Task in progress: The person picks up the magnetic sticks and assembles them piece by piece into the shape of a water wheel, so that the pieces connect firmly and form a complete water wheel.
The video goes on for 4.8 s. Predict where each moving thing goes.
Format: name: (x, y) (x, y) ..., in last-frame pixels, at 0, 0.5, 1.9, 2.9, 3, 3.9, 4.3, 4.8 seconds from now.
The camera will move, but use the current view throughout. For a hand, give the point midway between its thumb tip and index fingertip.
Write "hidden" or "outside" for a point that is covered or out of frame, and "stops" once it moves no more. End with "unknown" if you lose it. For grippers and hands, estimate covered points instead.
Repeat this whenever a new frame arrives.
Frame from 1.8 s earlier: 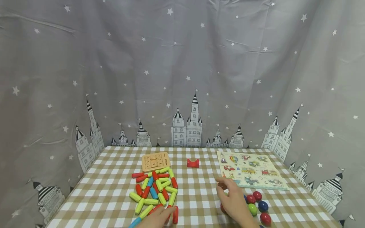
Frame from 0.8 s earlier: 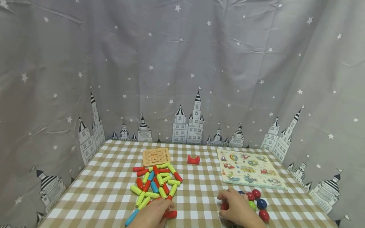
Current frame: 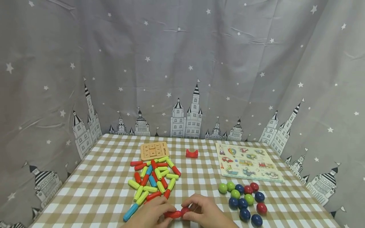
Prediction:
red magnetic stick: (173, 215) (172, 218) (184, 224) (193, 224) (195, 224) (199, 222) stops
red magnetic stick: (167, 194) (167, 194) (163, 192) (177, 215) (179, 216) (180, 219) stops
yellow-green magnetic stick: (172, 184) (172, 184) (172, 184) (172, 184) (172, 184) (174, 195) (171, 208) (172, 212)
left hand: (169, 216) (166, 221) (156, 198) (167, 216) (167, 211) (166, 197) (162, 208) (163, 213)

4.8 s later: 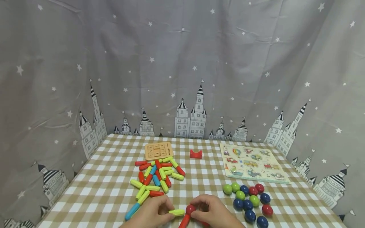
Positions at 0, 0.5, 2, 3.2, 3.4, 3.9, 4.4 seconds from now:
red magnetic stick: (204, 224) (203, 224) (201, 210) (196, 209) (196, 211) (196, 202) (196, 197)
red magnetic stick: (185, 221) (184, 222) (191, 223) (196, 226) (197, 227) (203, 221) hidden
yellow-green magnetic stick: (177, 212) (177, 211) (178, 218) (183, 225) (185, 226) (190, 224) (190, 223)
red magnetic stick: (156, 193) (156, 193) (159, 195) (177, 214) stops
left hand: (167, 213) (168, 213) (154, 195) (171, 215) (171, 216) (146, 215) (148, 209)

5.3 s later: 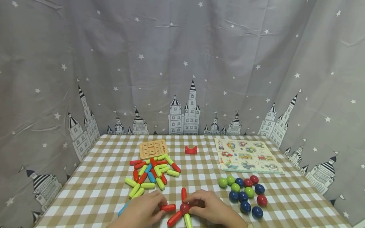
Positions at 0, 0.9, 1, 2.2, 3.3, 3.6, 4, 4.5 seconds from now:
red magnetic ball: (184, 208) (183, 209) (183, 209) (183, 208) (181, 216) (180, 217) (179, 215) (179, 212)
red magnetic stick: (184, 194) (172, 206) (171, 208) (171, 208) (168, 224) (172, 227) (168, 225) (167, 222)
red magnetic stick: hidden (187, 197) (185, 197) (183, 196) (176, 204) (175, 205) (177, 202) (178, 201)
yellow-green magnetic stick: (188, 221) (195, 211) (196, 208) (195, 205) (190, 208) stops
red magnetic stick: (175, 219) (188, 222) (191, 222) (192, 220) (193, 224) (192, 224) (190, 225) (189, 224)
red magnetic stick: (168, 208) (179, 222) (181, 222) (183, 221) (184, 227) (183, 227) (181, 227) (179, 225)
light blue magnetic stick: (123, 210) hidden hidden (135, 198) (167, 213) (168, 217) (168, 213) (168, 210)
left hand: (159, 211) (151, 207) (144, 204) (130, 199) (163, 216) (165, 220) (165, 216) (163, 209)

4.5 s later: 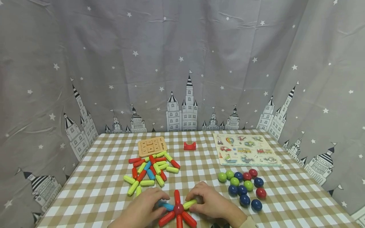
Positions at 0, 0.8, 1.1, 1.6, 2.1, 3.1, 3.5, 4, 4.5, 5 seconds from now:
red magnetic stick: (167, 218) hidden hidden hidden hidden hidden hidden hidden (181, 189) (183, 191)
red magnetic stick: (177, 197) (180, 189) (181, 189) (178, 188) (184, 194) (189, 196) (188, 197) (187, 202) (184, 210) (182, 213)
yellow-green magnetic stick: (190, 204) (190, 204) (190, 204) (189, 199) (190, 208) (183, 213) (184, 214) (179, 214) (174, 215) (168, 219)
red magnetic stick: (189, 220) (185, 220) (184, 221) (184, 219) (176, 221) (165, 218) (165, 219) hidden hidden hidden
red magnetic stick: (179, 221) (174, 223) (173, 223) (174, 223) (166, 222) hidden hidden hidden hidden hidden
light blue magnetic stick: (167, 206) hidden hidden hidden hidden (179, 185) (179, 188) (183, 190) (187, 198) (188, 201)
green magnetic ball: (222, 177) (220, 176) (218, 177) (200, 195) (201, 212) (191, 224) (191, 224) (184, 227) (174, 227) hidden
green magnetic ball: (230, 175) (230, 175) (230, 175) (230, 175) (230, 175) (203, 192) (203, 194) (207, 201) (204, 219) (201, 224)
dark blue magnetic ball: (233, 190) hidden hidden hidden hidden hidden hidden (229, 189) (228, 193) (209, 193)
left hand: (163, 206) (182, 206) (180, 205) (179, 203) (181, 207) (179, 198) (178, 198) (174, 201) (175, 202) (175, 205)
right hand: (180, 204) (214, 174) (207, 178) (192, 195) (218, 170) (191, 191) (208, 178) (216, 191) (216, 193) (198, 193)

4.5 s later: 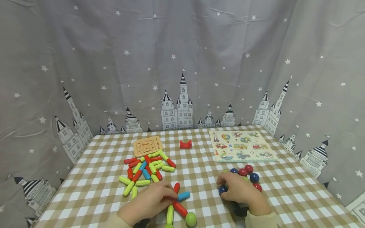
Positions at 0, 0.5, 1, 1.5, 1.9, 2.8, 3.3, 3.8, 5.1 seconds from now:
red magnetic stick: (176, 188) (179, 190) (183, 189) (183, 189) (181, 192) (185, 191) (186, 193) (186, 196) (189, 204)
red magnetic stick: (180, 209) (178, 212) (174, 215) (172, 216) (170, 213) (173, 215) (174, 217) (173, 218) (168, 219)
yellow-green magnetic stick: (170, 214) (164, 219) hidden hidden hidden hidden hidden hidden hidden
red magnetic stick: hidden hidden hidden hidden hidden hidden hidden (177, 187) (187, 194)
light blue magnetic stick: (183, 196) (184, 200) (185, 201) (185, 201) (182, 202) (186, 205) (187, 207) (187, 208) (183, 213)
green magnetic ball: (191, 219) (186, 223) (176, 225) (173, 224) (171, 224) hidden hidden hidden hidden
dark blue magnetic ball: (223, 190) (204, 191) (200, 198) (194, 202) (194, 204) (198, 209) (199, 212) (199, 212) (189, 224)
green magnetic ball: (224, 176) (224, 176) (224, 176) (224, 176) (220, 174) (196, 192) (196, 188) (197, 192) (209, 213)
left hand: (170, 201) (171, 204) (177, 201) (177, 201) (172, 192) (177, 196) (178, 197) (176, 201) (171, 204)
right hand: (212, 190) (194, 192) (190, 197) (188, 193) (211, 170) (187, 189) (186, 186) (207, 170) (212, 177)

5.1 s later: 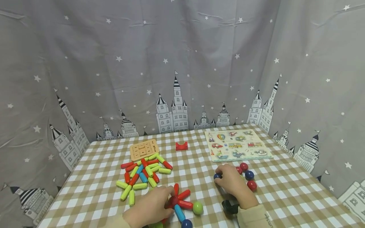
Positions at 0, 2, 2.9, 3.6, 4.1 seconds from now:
red magnetic stick: (185, 205) (181, 212) (181, 215) stops
red magnetic stick: (165, 220) hidden hidden hidden (164, 207)
red magnetic stick: (184, 194) (184, 197) (185, 203) (188, 206) (188, 206)
light blue magnetic stick: (180, 213) (172, 219) stops
green magnetic ball: (198, 208) (191, 219) (190, 222) (190, 224) (190, 225)
dark blue magnetic ball: (218, 177) (193, 195) (196, 200) (199, 206) (200, 205)
dark blue magnetic ball: (230, 172) (230, 172) (227, 170) (197, 183) (191, 187)
left hand: (168, 205) (176, 198) (173, 198) (177, 199) (163, 187)

